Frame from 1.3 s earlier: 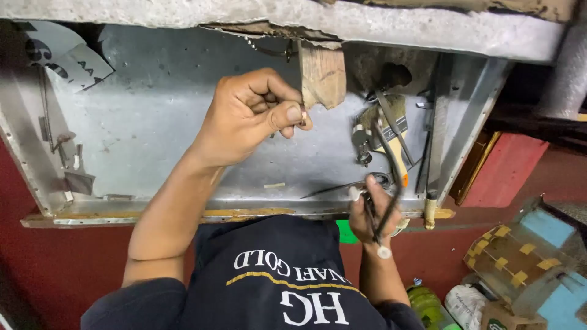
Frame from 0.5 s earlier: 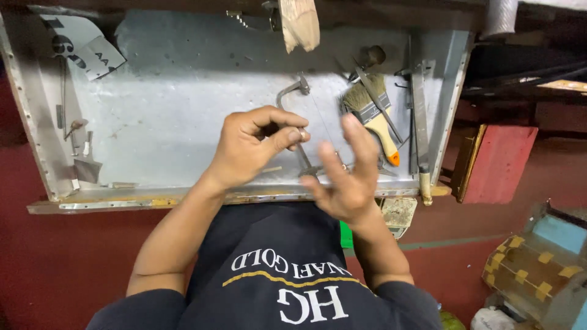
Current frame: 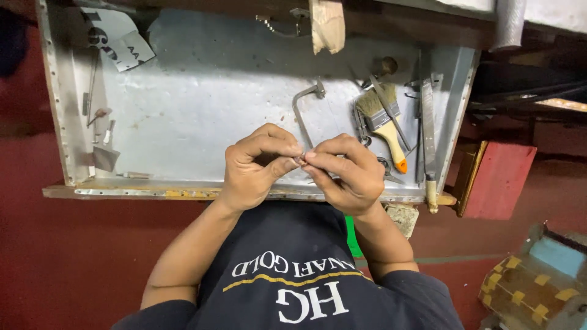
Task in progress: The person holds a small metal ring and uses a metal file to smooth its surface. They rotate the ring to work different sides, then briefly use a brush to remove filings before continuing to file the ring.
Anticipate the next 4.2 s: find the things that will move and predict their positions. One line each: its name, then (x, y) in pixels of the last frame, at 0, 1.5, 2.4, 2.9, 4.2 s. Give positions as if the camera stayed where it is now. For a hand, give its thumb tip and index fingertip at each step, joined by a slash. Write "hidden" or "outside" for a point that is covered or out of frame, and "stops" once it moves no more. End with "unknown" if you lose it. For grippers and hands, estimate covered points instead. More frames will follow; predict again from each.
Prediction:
small metal ring: (301, 159) (331, 109) (334, 98) stops
left hand: (299, 159)/(301, 151) (338, 126)/(323, 88) (330, 103)/(336, 99) (331, 110)/(323, 97) (331, 96)/(337, 92)
right hand: (307, 162)/(304, 155) (382, 97)/(383, 107) (333, 103)/(334, 87) (336, 100)/(338, 86) (346, 100)/(342, 98)

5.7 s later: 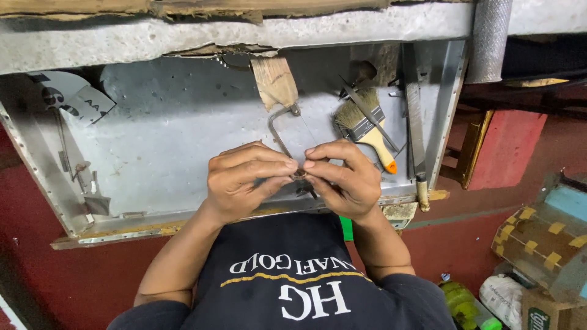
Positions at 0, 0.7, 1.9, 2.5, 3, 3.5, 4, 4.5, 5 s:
small metal ring: (300, 172) (276, 174) (271, 167) (283, 171) (267, 150) (266, 161) (267, 129) (268, 117) (266, 115)
jeweler's saw with black handle: (287, 151) (299, 169) (396, 122) (404, 101) (379, 104) stops
tapered metal file: (369, 114) (369, 114) (369, 114) (369, 114) (409, 123) (396, 120) (403, 158) (365, 151) (278, 122)
left hand: (290, 172)/(296, 169) (270, 173)/(273, 168) (276, 175)/(268, 172) (290, 175)/(261, 161) (270, 157)/(265, 152) (267, 170)/(259, 162) (264, 140)/(267, 130) (263, 123)/(265, 120) (264, 123)/(265, 117)
right hand: (309, 171)/(305, 166) (334, 191)/(338, 170) (423, 130)/(425, 121) (421, 114)/(426, 110) (394, 151)/(398, 154) (395, 143)/(402, 128) (422, 185)/(428, 184) (370, 187)/(373, 178) (324, 162)/(304, 151)

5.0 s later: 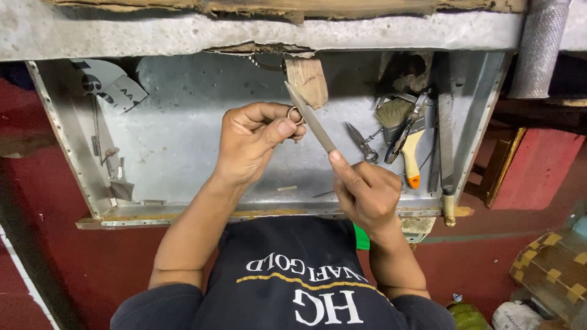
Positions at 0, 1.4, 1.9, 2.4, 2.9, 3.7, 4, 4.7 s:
tapered metal file: (314, 123) (321, 110) (326, 123) (318, 117) (299, 94) (300, 102) (327, 137) (320, 125)
left hand: (294, 123)/(294, 117) (296, 114)/(290, 116) (297, 113)/(291, 116) (299, 112)/(293, 114) (296, 111)/(293, 116) (300, 119)/(299, 123) stops
right hand: (349, 167)/(330, 154) (352, 159)/(330, 150) (354, 172)/(340, 167) (353, 163)/(333, 155) (343, 145)/(320, 136) (341, 147)/(324, 141) (353, 175)/(347, 169) (349, 160)/(338, 157)

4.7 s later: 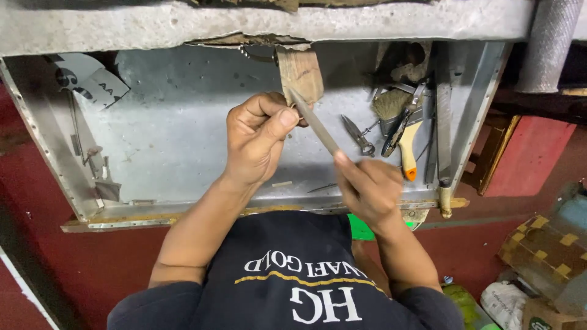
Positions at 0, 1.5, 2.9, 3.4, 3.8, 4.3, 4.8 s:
tapered metal file: (316, 126) (316, 125) (310, 122) (289, 90) (289, 92) (289, 95) (306, 118)
right hand: (346, 157)/(334, 155) (338, 159)/(329, 156) (335, 158)/(321, 154) (328, 135)/(314, 131) (334, 136)/(314, 128) (332, 143)/(319, 135) (343, 160)/(324, 152)

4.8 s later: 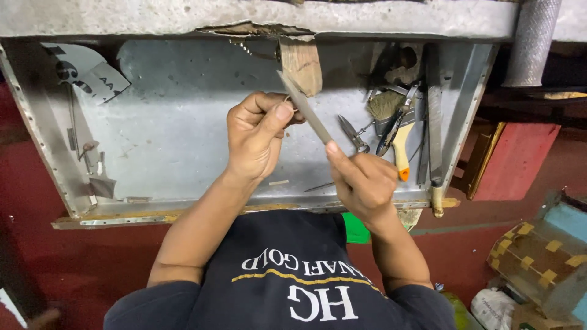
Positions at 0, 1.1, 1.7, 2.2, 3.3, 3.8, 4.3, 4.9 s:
tapered metal file: (308, 113) (285, 85) (325, 122) (312, 111) (319, 119) (313, 115) (294, 93) (322, 122)
right hand: (344, 154)/(326, 145) (327, 128)/(315, 118) (354, 153)/(344, 148) (346, 145)/(332, 140) (348, 154)/(338, 146) (341, 151)/(325, 144) (327, 139)/(313, 130) (354, 160)/(339, 153)

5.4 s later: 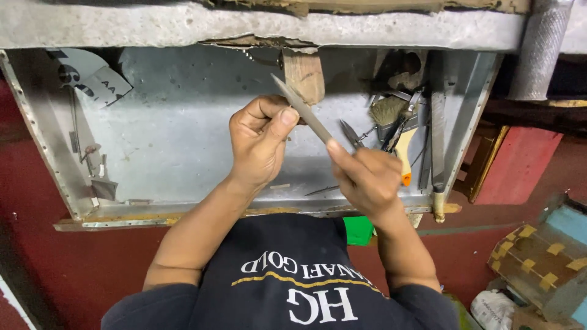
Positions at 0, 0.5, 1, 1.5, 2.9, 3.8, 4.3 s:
small metal ring: (294, 110) (294, 108) (299, 109) (300, 106) (299, 109) (294, 122) (294, 112)
tapered metal file: (305, 112) (287, 91) (311, 123) (291, 98) (285, 99) (328, 95) (309, 120)
left hand: (291, 113)/(289, 123) (292, 111)/(290, 119) (298, 123)/(300, 113) (290, 109)/(296, 112) (289, 113)/(295, 117) (294, 126)/(300, 125) (291, 116)/(295, 116)
right hand: (342, 152)/(326, 145) (331, 130)/(319, 125) (337, 163)/(331, 154) (323, 142)/(315, 135) (326, 142)/(319, 135) (335, 149)/(336, 134) (335, 163)/(328, 154)

